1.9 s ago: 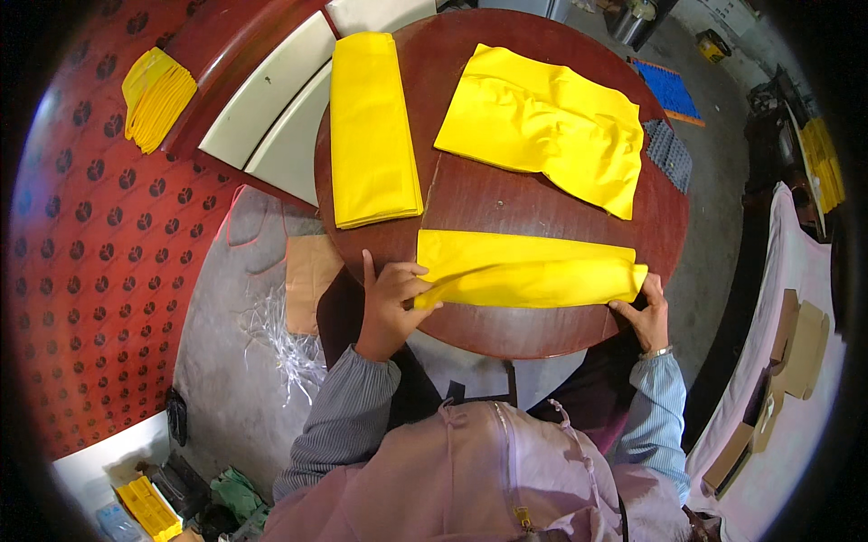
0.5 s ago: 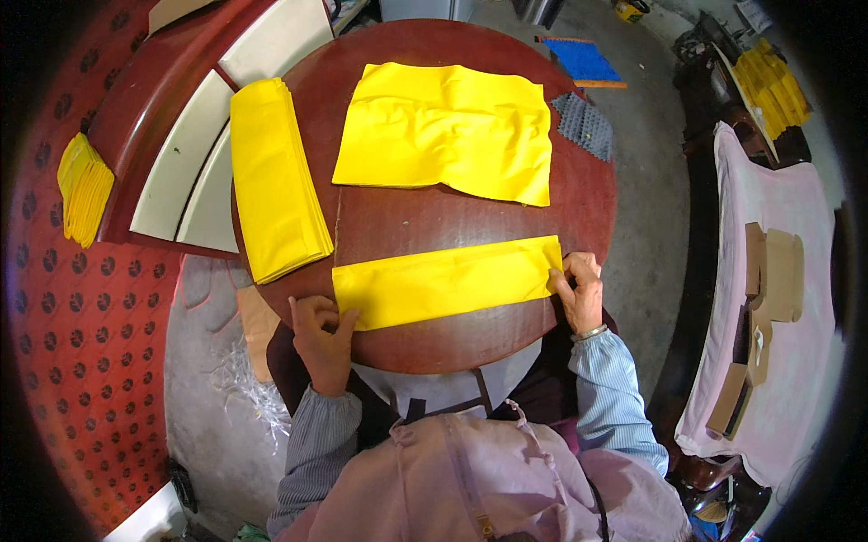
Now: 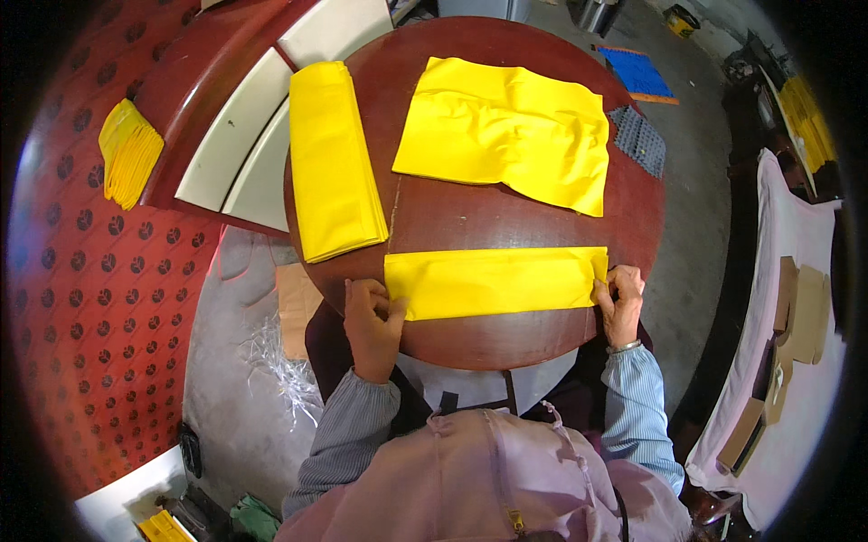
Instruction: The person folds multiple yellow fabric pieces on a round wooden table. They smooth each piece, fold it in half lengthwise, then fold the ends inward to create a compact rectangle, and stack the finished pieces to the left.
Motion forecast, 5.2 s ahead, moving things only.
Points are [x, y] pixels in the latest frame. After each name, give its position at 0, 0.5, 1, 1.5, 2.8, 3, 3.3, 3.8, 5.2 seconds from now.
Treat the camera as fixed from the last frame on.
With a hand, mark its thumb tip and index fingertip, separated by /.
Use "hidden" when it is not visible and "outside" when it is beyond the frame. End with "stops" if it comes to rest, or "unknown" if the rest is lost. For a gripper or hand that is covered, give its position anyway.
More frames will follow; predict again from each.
left hand: [399, 303]/[381, 292] [437, 298]/[453, 265] [503, 290]/[470, 240] [511, 294]/[469, 240] [484, 305]/[493, 277] [484, 305]/[486, 283] [446, 317]/[445, 308] [451, 312]/[441, 310] [428, 313]/[423, 304]
right hand: [597, 284]/[607, 285] [593, 280]/[604, 282] [565, 286]/[573, 264] [567, 274]/[580, 237] [522, 284]/[542, 236] [504, 306]/[505, 272] [512, 314]/[512, 298] [490, 311]/[491, 297] [589, 311]/[597, 303]

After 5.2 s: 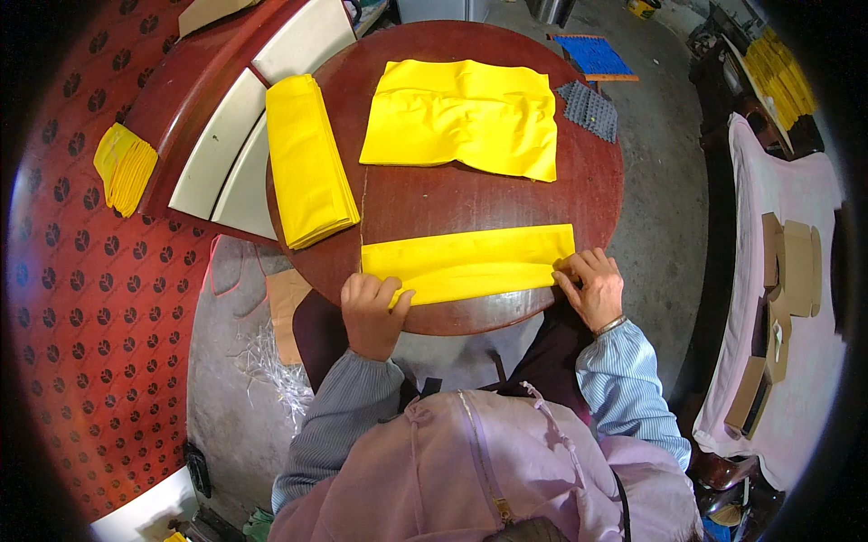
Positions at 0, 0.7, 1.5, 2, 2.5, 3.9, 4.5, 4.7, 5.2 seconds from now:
left hand: [403, 291]/[397, 283] [414, 291]/[423, 276] [409, 285]/[406, 274] [408, 295]/[425, 278] [430, 280]/[420, 276] [441, 286]/[445, 284] [472, 274]/[463, 259] [472, 274]/[464, 260] [476, 280]/[476, 247]
right hand: [559, 275]/[566, 267] [471, 283]/[465, 267] [501, 286]/[499, 271] [531, 282]/[532, 265] [552, 266]/[560, 261] [549, 281]/[555, 275] [564, 267]/[573, 266] [565, 271]/[571, 265] [577, 275]/[579, 266]

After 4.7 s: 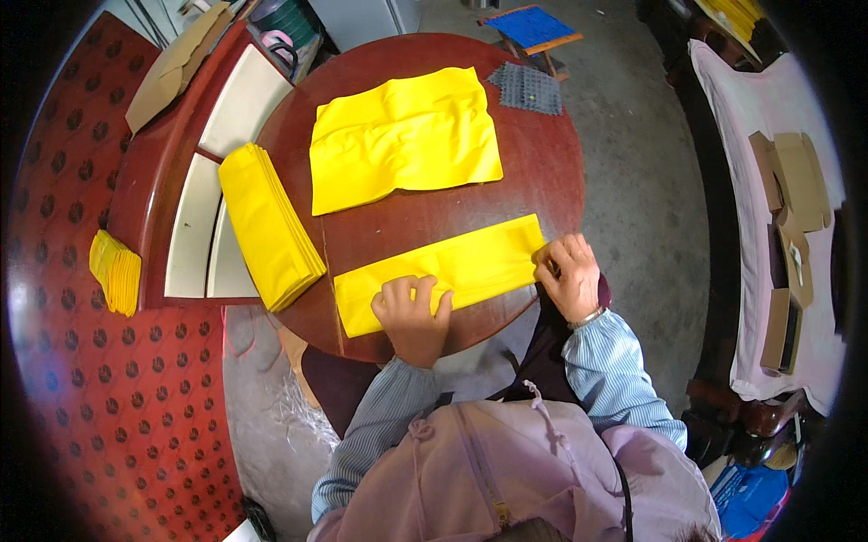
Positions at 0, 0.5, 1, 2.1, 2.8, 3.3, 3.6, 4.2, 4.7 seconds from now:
folded yellow fabric strip: [442, 274] [445, 275] [444, 278] [439, 279] [440, 281] [442, 277] [441, 282] [445, 301] [440, 315]
left hand: [446, 293]/[433, 282] [453, 296]/[444, 265] [450, 307]/[414, 270] [448, 311]/[423, 273] [422, 331]/[374, 298] [473, 285]/[438, 241] [428, 296]/[374, 262] [407, 313]/[368, 267] [400, 349]/[391, 343]
right hand: [540, 265]/[545, 257] [555, 265]/[554, 256] [555, 263]/[554, 254] [522, 270]/[517, 254] [473, 282]/[486, 224] [478, 279]/[491, 221] [487, 278]/[495, 221] [528, 297]/[532, 266] [530, 312]/[529, 307]

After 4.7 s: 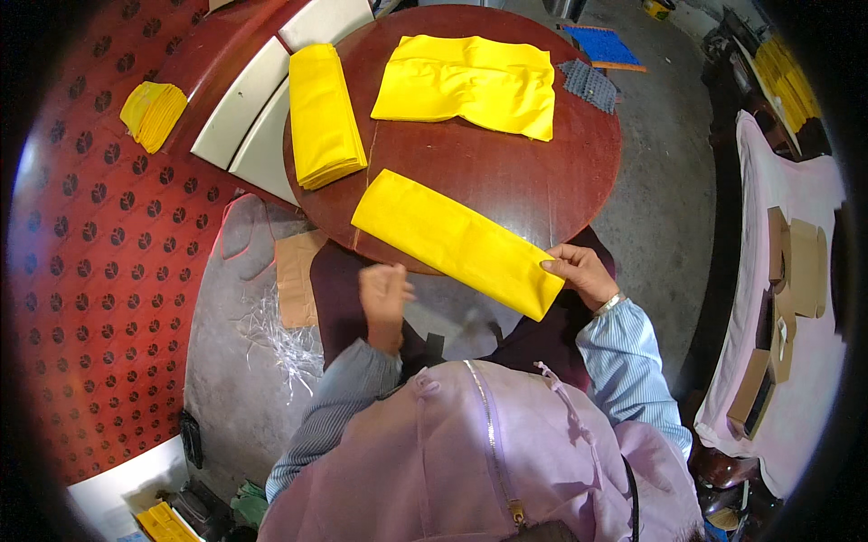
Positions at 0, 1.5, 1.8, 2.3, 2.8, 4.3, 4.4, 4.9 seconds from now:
folded yellow fabric strip: [458, 244] [322, 110] stops
left hand: [408, 267]/[399, 261] [311, 99]/[305, 98] [308, 101]/[303, 98] [310, 102]/[295, 94] [348, 196]/[336, 140] [381, 258]/[383, 232] [388, 258]/[392, 233] [489, 130]/[501, 120]
right hand: [543, 264]/[541, 263] [349, 156]/[350, 157] [351, 163]/[350, 160] [352, 170]/[356, 159] [358, 172]/[365, 161] [606, 114]/[612, 105] [607, 114]/[613, 104] [559, 136]/[556, 121]

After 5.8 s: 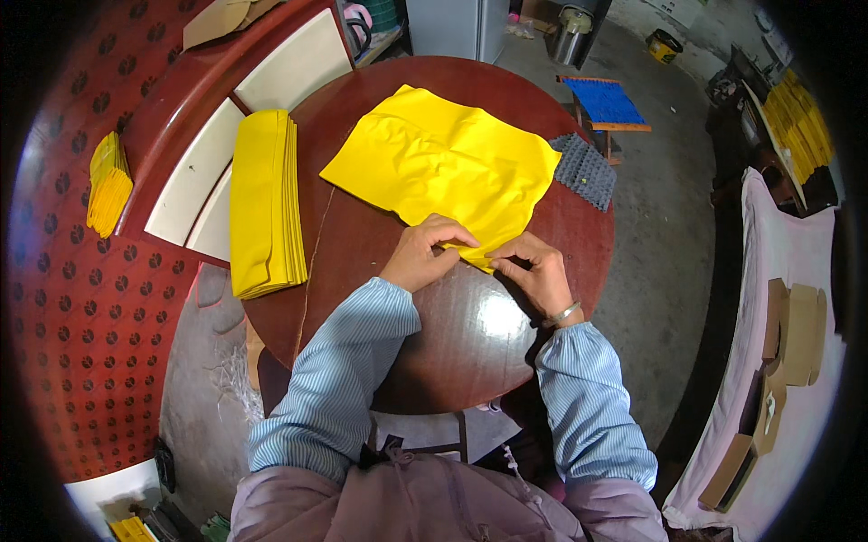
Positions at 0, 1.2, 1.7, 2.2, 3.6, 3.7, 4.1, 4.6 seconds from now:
wrinkled yellow fabric sheets: [443, 168] [431, 176] [424, 175] stops
left hand: [457, 251]/[470, 244] [438, 258]/[432, 250] [438, 259]/[438, 251] stops
right hand: [495, 266]/[494, 252] [464, 289]/[461, 273] [463, 283]/[466, 274] [468, 281]/[472, 269] stops

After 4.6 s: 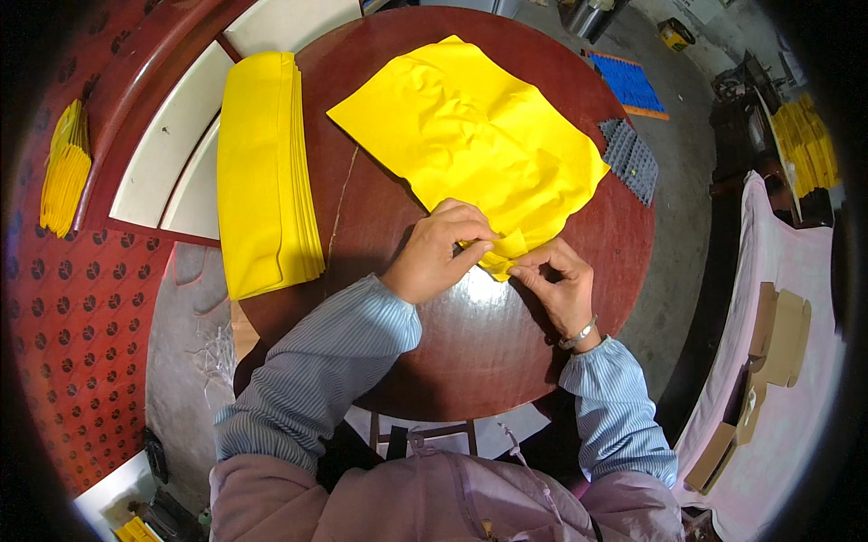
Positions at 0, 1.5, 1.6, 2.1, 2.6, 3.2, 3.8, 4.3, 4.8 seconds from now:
left hand: [482, 249]/[488, 239] [491, 248]/[488, 239] [492, 247]/[489, 238] [489, 248]/[490, 237] [492, 250]/[489, 238] [489, 256]/[492, 242] [489, 248]/[491, 239] [491, 265]/[495, 246] [491, 250]/[485, 239]
right hand: [512, 272]/[519, 262] [515, 271]/[527, 259] [515, 272]/[528, 259] [515, 274]/[523, 263] [517, 272]/[525, 263] [514, 272]/[525, 263] [515, 274]/[522, 264] [560, 241]/[563, 235] [624, 208]/[634, 189]

